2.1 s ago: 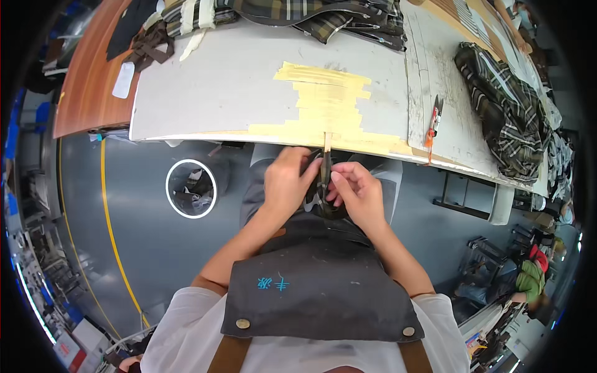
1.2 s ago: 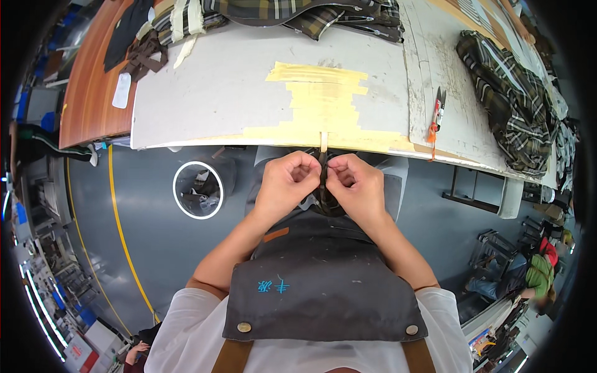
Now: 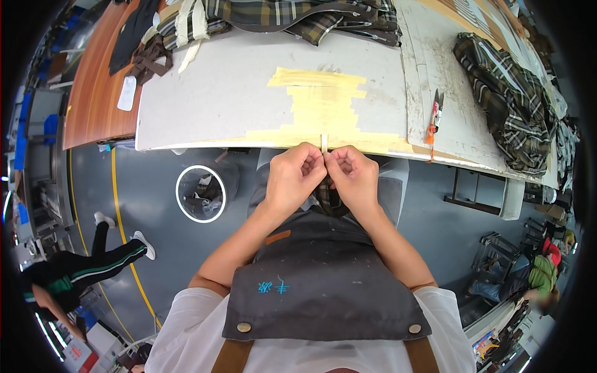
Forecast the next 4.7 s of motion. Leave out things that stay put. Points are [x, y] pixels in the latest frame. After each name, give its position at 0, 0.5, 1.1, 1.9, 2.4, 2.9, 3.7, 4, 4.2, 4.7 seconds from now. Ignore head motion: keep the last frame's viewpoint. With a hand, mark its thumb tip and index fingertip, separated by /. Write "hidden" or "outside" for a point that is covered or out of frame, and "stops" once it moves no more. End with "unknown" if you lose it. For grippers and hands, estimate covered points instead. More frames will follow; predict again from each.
olive plaid fabric bag piece: [326, 196] [319, 188] [316, 193] [319, 213] [330, 228] [335, 233] [291, 214] [263, 305] [278, 290] [296, 235]
left hand: [320, 159]/[318, 159] [313, 157]/[313, 162] [310, 161]/[308, 163] [300, 242]/[324, 224] [308, 216]/[330, 198] [301, 256]/[331, 211] [284, 293]/[286, 196] [245, 339]/[264, 257] [251, 302]/[290, 254] [306, 232]/[319, 221]
right hand: [325, 158]/[328, 161] [329, 162]/[330, 161] [322, 180]/[327, 172] [351, 234]/[347, 226] [326, 220]/[313, 208] [362, 238]/[382, 228] [437, 217]/[425, 110] [315, 285]/[297, 284] [314, 278]/[323, 278] [328, 229]/[332, 218]

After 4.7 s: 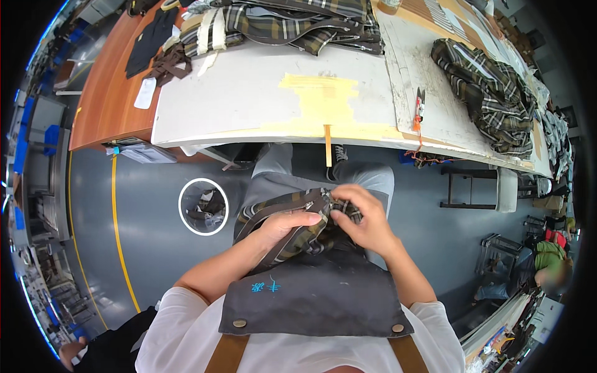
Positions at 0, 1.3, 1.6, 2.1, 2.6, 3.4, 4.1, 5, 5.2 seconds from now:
olive plaid fabric bag piece: [303, 222] [302, 209] [302, 206] [305, 189] [310, 192] [313, 195] stops
left hand: [313, 218]/[323, 211] [312, 183]/[327, 190] [315, 179]/[330, 185] [315, 153]/[328, 159] [325, 160]/[327, 164] [325, 172]/[325, 168] [328, 172]/[326, 167] [324, 170]/[323, 168] [324, 164]/[324, 162]
right hand: [334, 211]/[337, 199] [334, 183]/[335, 182] [339, 179]/[338, 181] [341, 170]/[344, 169] [326, 194]/[334, 195] [335, 166]/[334, 166] [335, 171]/[332, 172] [333, 165]/[335, 164] [332, 165]/[334, 164]

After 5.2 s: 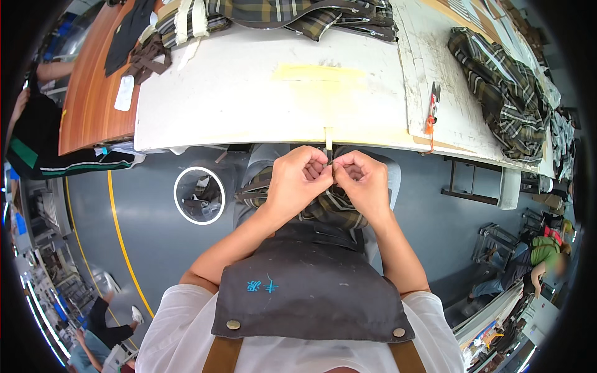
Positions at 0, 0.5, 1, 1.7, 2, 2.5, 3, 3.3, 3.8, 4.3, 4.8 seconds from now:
left hand: [325, 166]/[325, 164] [326, 166]/[322, 163] [324, 161]/[322, 159] [324, 157]/[323, 155] [311, 158]/[301, 148] [319, 156]/[315, 159] [320, 158]/[313, 162] [322, 158]/[314, 161] [321, 158]/[311, 167] [322, 156]/[310, 168] [311, 181]/[320, 177]
right hand: [334, 167]/[336, 166] [336, 158]/[336, 158] [333, 159]/[335, 161] [333, 150]/[335, 153] [335, 161]/[335, 163] [338, 167]/[336, 162] [331, 151]/[337, 154] [332, 163]/[335, 160] [336, 153]/[336, 157] [336, 145]/[335, 155] [334, 214]/[346, 213]

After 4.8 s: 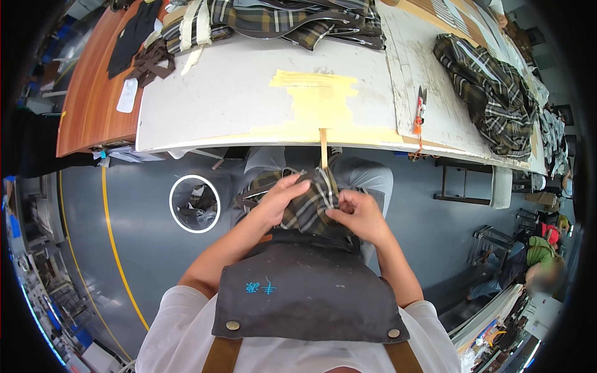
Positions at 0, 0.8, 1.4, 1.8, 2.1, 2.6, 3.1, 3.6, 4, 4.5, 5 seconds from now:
olive plaid fabric bag piece: [306, 200] [315, 226] [317, 233] [289, 54] hidden outside outside stops
olive plaid fabric bag piece: [485, 89] [485, 89] [485, 89] [485, 89] [487, 88] [484, 93] [536, 90] [393, 167] [305, 120] [374, 248] [377, 210]
left hand: [306, 183]/[314, 179] [287, 216]/[305, 210] [292, 203]/[323, 195] outside unknown
right hand: [329, 214]/[341, 212] [312, 217]/[309, 204] [306, 211]/[303, 205] [422, 125]/[417, 121] [484, 75]/[490, 75] [468, 47]/[471, 47] unknown

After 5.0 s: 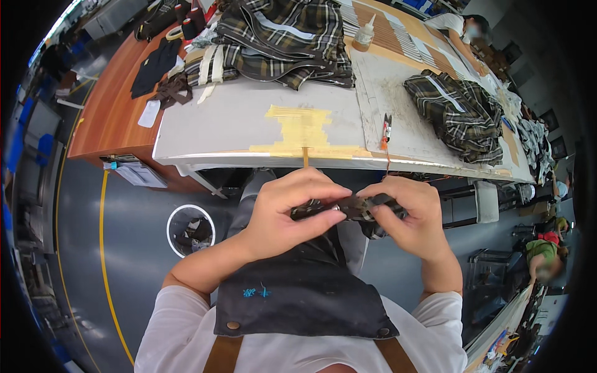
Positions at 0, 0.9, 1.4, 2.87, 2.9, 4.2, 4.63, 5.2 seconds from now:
olive plaid fabric bag piece: [353, 211] [329, 206] [315, 183] [317, 202] [317, 202] [301, 214] [298, 211] [301, 204]
left hand: [338, 216]/[342, 193] [314, 209]/[306, 190] [301, 187]/[291, 182] [307, 212]/[316, 205] [307, 212]/[317, 206] [305, 214]/[313, 213] [299, 203]/[310, 206] [296, 185]/[307, 188]
right hand: [367, 210]/[365, 193] [347, 203]/[348, 192] [332, 191]/[333, 177] [336, 213]/[337, 199] [336, 215]/[336, 202] [320, 215]/[318, 203] [317, 200]/[318, 200] [314, 188]/[316, 191]

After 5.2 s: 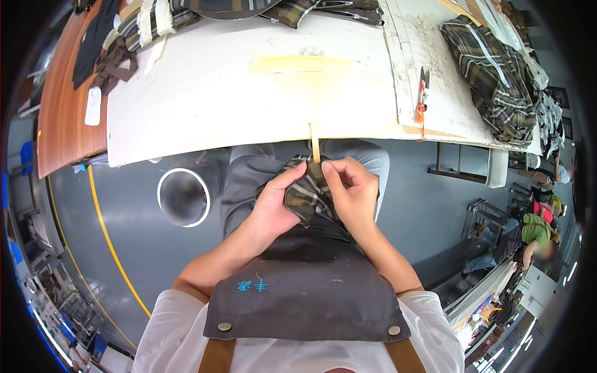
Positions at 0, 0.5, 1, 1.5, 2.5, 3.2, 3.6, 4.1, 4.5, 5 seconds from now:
olive plaid fabric bag piece: [310, 194] [316, 182] [318, 187] [313, 187] [313, 187] [314, 187] [314, 186] [315, 183] [313, 175] [313, 176]
left hand: [302, 163]/[316, 166] [304, 143]/[309, 147] [309, 166]/[303, 161] [307, 165]/[309, 166] [309, 166]/[309, 166] [312, 161]/[309, 160] [309, 158]/[306, 156] [313, 151]/[309, 156] [302, 155]/[298, 148] [305, 152]/[302, 152]
right hand: [326, 167]/[328, 170] [317, 185]/[324, 187] [319, 160]/[323, 154] [315, 162]/[321, 156] [317, 167]/[320, 155] [321, 160]/[323, 157] [320, 152]/[323, 151] [319, 147]/[321, 151] [319, 151]/[321, 149] [314, 146]/[320, 147]

